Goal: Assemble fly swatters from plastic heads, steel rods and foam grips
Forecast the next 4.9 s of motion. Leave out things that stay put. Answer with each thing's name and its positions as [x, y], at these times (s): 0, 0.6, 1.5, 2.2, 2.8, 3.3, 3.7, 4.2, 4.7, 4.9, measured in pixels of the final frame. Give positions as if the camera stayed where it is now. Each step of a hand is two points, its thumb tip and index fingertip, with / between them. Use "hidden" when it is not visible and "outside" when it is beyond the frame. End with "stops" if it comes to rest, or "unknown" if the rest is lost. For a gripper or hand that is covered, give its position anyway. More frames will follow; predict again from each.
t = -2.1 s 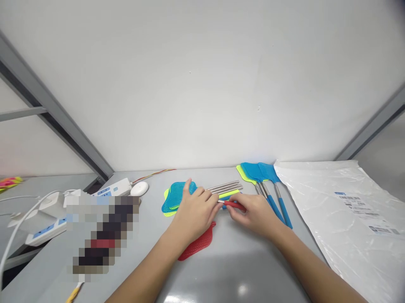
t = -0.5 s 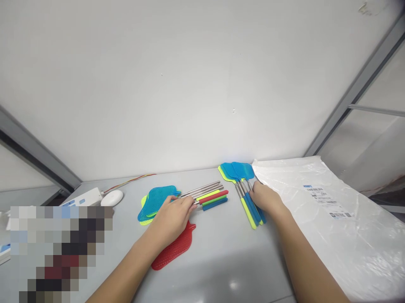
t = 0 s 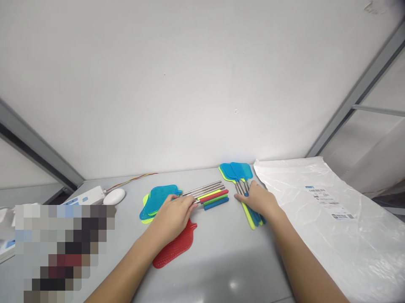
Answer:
steel rod with red foam grip: [202, 200] [202, 201] [200, 204] [202, 203] [200, 206] [189, 196] [194, 197] [198, 202] [202, 205] [204, 209]
left hand: [196, 204]/[191, 213] [196, 204]/[192, 213] [194, 205]/[192, 212] [176, 209]/[188, 213] [188, 214]/[193, 214] [169, 199]/[183, 200] [183, 201]/[191, 200] [196, 206]/[198, 205] [190, 211]/[194, 213] [192, 214]/[199, 215]
right hand: [236, 193]/[250, 188] [235, 192]/[248, 192] [210, 205]/[212, 203] [212, 205]/[217, 208] [210, 209]/[216, 212] [214, 196]/[219, 206] [218, 192]/[229, 204] [216, 195]/[226, 206] [212, 200]/[220, 209] [209, 206]/[218, 215]

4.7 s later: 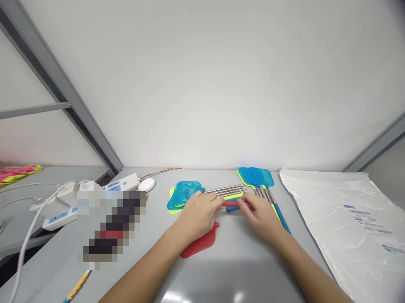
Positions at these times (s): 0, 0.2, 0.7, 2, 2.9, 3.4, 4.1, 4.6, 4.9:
red fly swatter head: [201, 240] [201, 240] [201, 240] [201, 240] [198, 238] [200, 242] [202, 261] [209, 252] [201, 236]
steel rod with red foam grip: [228, 204] [230, 209] [230, 210] [231, 208] [243, 213] [244, 215] [244, 214] [244, 212] [248, 209]
left hand: [216, 208]/[220, 211] [217, 211]/[225, 213] [224, 209]/[223, 214] [223, 207]/[220, 211] [217, 233]/[214, 222] [218, 234]/[215, 224] [226, 250]/[215, 226] [227, 229]/[219, 222] [218, 209]/[217, 216]
right hand: [239, 201]/[246, 211] [236, 207]/[244, 217] [234, 209]/[239, 215] [235, 210]/[237, 212] [236, 217]/[237, 221] [235, 217]/[238, 222] [236, 218]/[236, 219] [238, 214]/[239, 217] [242, 208]/[245, 214]

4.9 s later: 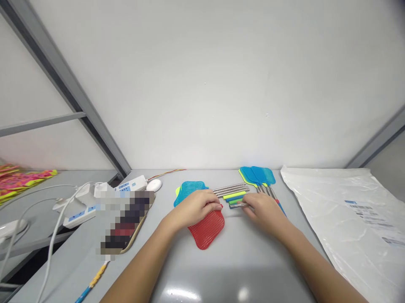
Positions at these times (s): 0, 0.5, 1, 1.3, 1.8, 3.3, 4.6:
red fly swatter head: [206, 226] [209, 226] [206, 230] [204, 230] [200, 227] [199, 214] [187, 168]
steel rod with red foam grip: [249, 205] [248, 209] [247, 211] [247, 212] [247, 213] [249, 219] [221, 209]
left hand: [221, 204]/[221, 211] [223, 201]/[218, 210] [224, 203]/[216, 212] [225, 203]/[216, 211] [226, 205]/[216, 211] [222, 195]/[224, 196] [195, 176]/[204, 181]
right hand: [244, 204]/[247, 210] [242, 207]/[244, 212] [240, 209]/[243, 216] [241, 211]/[242, 217] [231, 217]/[238, 217] [225, 217]/[235, 227] [223, 213]/[224, 225]

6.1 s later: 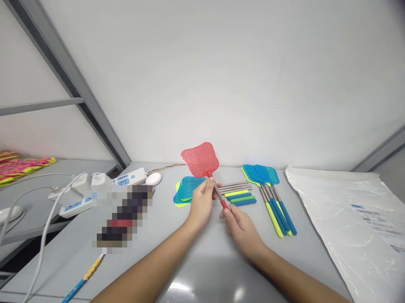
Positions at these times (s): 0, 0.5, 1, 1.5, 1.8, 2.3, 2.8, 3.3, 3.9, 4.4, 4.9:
red fly swatter head: [201, 160] [198, 161] [196, 163] [196, 162] [197, 160] [193, 160] [188, 160] [191, 160] [196, 166] [194, 158] [196, 167]
steel rod with red foam grip: [224, 205] [223, 203] [223, 204] [227, 204] [226, 203] [225, 200] [226, 199] [232, 200] [234, 202] [238, 205] [238, 204]
left hand: [210, 178]/[218, 185] [208, 178]/[219, 182] [203, 174]/[214, 178] [205, 174]/[216, 180] [212, 179]/[220, 185] [210, 178]/[218, 182] [206, 175]/[213, 177] [214, 179]/[220, 181] [221, 183]/[226, 185] [222, 184]/[228, 186] [232, 192]/[234, 200]
right hand: [225, 213]/[221, 222] [225, 210]/[221, 217] [226, 211]/[223, 220] [228, 210]/[227, 219] [227, 208]/[225, 217] [228, 207]/[227, 217] [229, 205]/[237, 216] [235, 205]/[240, 214] [235, 203]/[239, 213] [237, 207]/[243, 216] [236, 205]/[233, 212]

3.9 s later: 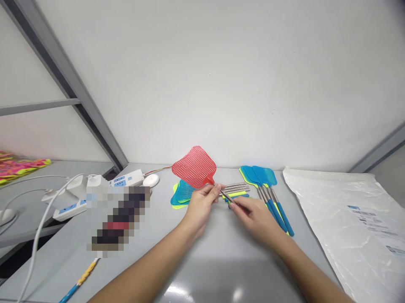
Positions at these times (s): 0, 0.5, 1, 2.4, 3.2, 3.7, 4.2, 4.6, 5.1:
red fly swatter head: [194, 167] [192, 159] [194, 168] [161, 147] [149, 160] [141, 177] [123, 151] [120, 168] [99, 152]
steel rod with red foam grip: [232, 204] [236, 207] [236, 206] [225, 199] [234, 193] [228, 199] [223, 187] [218, 194] [211, 185]
left hand: [219, 185]/[224, 187] [220, 185]/[226, 187] [230, 193]/[232, 202] [202, 174]/[207, 177] [205, 176]/[214, 180] [230, 193]/[235, 195] [212, 179]/[221, 184] [228, 190]/[233, 194] [216, 182]/[222, 186]
right hand: [233, 205]/[236, 215] [235, 209]/[241, 217] [234, 206]/[231, 213] [236, 208]/[242, 217] [242, 199]/[243, 204] [240, 203]/[238, 202] [241, 199]/[240, 199] [241, 202]/[240, 201] [247, 199]/[245, 199]

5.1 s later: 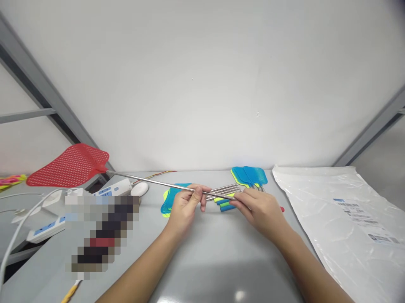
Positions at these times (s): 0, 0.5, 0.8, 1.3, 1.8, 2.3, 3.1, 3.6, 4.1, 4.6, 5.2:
red fly swatter head: [71, 167] [66, 205] [55, 196] [53, 204] [65, 201] [80, 191] [88, 167] [12, 190] [1, 173] [13, 158] hidden
steel rod with red foam grip: [199, 191] [191, 203] [191, 199] [188, 203] [193, 199] [199, 190] [218, 178] [182, 190] [171, 183] [165, 180] [155, 181]
left hand: [203, 188]/[210, 191] [222, 203]/[227, 199] [215, 198]/[220, 197] [219, 203]/[224, 199] [220, 197]/[225, 195] [208, 188]/[215, 188] [203, 183]/[212, 178] [214, 188]/[222, 189] [202, 183]/[209, 184] [192, 179]/[199, 180] [195, 182]/[203, 183]
right hand: [235, 202]/[235, 202] [231, 206]/[231, 205] [236, 202]/[235, 202] [234, 204]/[231, 200] [240, 197]/[236, 196] [247, 191]/[244, 190] [262, 184]/[261, 185] [239, 192]/[236, 192] [246, 188]/[242, 190] [245, 188]/[243, 190] [248, 188]/[248, 190]

